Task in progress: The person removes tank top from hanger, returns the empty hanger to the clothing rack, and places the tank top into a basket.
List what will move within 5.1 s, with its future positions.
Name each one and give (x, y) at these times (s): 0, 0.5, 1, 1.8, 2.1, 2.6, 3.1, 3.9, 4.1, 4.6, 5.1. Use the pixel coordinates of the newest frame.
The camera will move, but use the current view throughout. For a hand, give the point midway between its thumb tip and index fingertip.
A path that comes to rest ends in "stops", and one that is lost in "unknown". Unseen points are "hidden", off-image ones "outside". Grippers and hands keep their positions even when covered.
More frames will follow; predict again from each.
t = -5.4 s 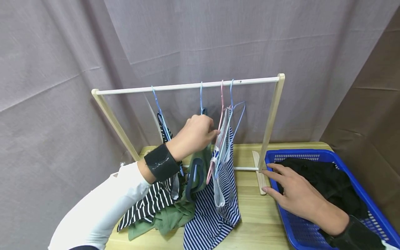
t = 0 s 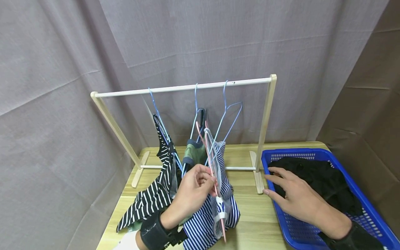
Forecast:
blue and white striped tank top: (211, 215) (210, 215) (211, 215) (211, 215) (211, 216) (212, 215) (214, 214) (217, 214) (218, 214) stops
pink wire hanger: (212, 174) (214, 174) (217, 174) (219, 174) (218, 174) (219, 175) (219, 174) (220, 178) (218, 179) (212, 188) (212, 189)
left hand: (221, 176) (223, 176) (225, 175) (227, 176) (227, 175) (227, 174) (225, 172) (224, 170) (223, 170) (218, 186) (217, 190)
right hand: (269, 183) (262, 182) (238, 195) (232, 204) (233, 204) (236, 210) (241, 225) (250, 235) (252, 231) (253, 205) (250, 205)

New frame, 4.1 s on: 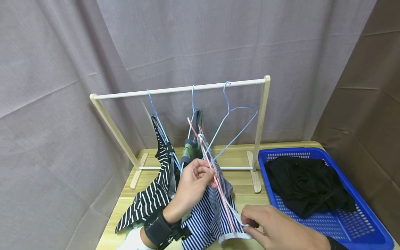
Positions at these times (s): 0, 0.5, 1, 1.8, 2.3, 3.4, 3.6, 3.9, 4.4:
blue and white striped tank top: (215, 211) (218, 210) (218, 210) (218, 210) (219, 210) (226, 205) stops
pink wire hanger: (215, 178) (209, 186) (209, 188) (207, 192) (207, 199) (218, 191) stops
left hand: (220, 169) (214, 184) (214, 188) (211, 196) (210, 209) (217, 208) (217, 208) (216, 208) (214, 209)
right hand: (249, 227) (249, 202) (247, 202) (247, 204) (247, 205) (251, 202) (250, 191) (250, 161) (241, 155)

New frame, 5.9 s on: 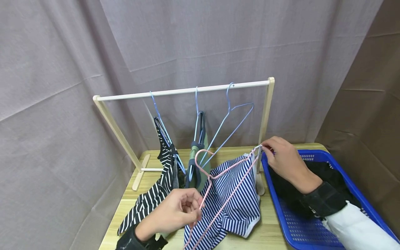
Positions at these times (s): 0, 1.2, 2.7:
blue and white striped tank top: (229, 201) (222, 205) (220, 207)
pink wire hanger: (220, 189) (212, 184) (227, 133)
left hand: (206, 212) (211, 201) (229, 137)
right hand: (268, 147) (253, 196) (251, 202)

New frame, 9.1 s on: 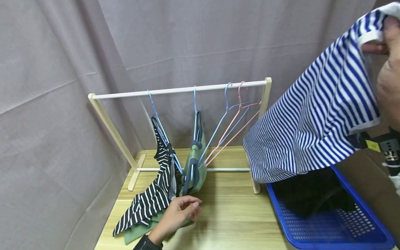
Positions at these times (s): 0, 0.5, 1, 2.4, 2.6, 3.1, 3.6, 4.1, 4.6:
blue and white striped tank top: hidden hidden (324, 157) (300, 183) (299, 184) (301, 182) (301, 181) (301, 181) (309, 176)

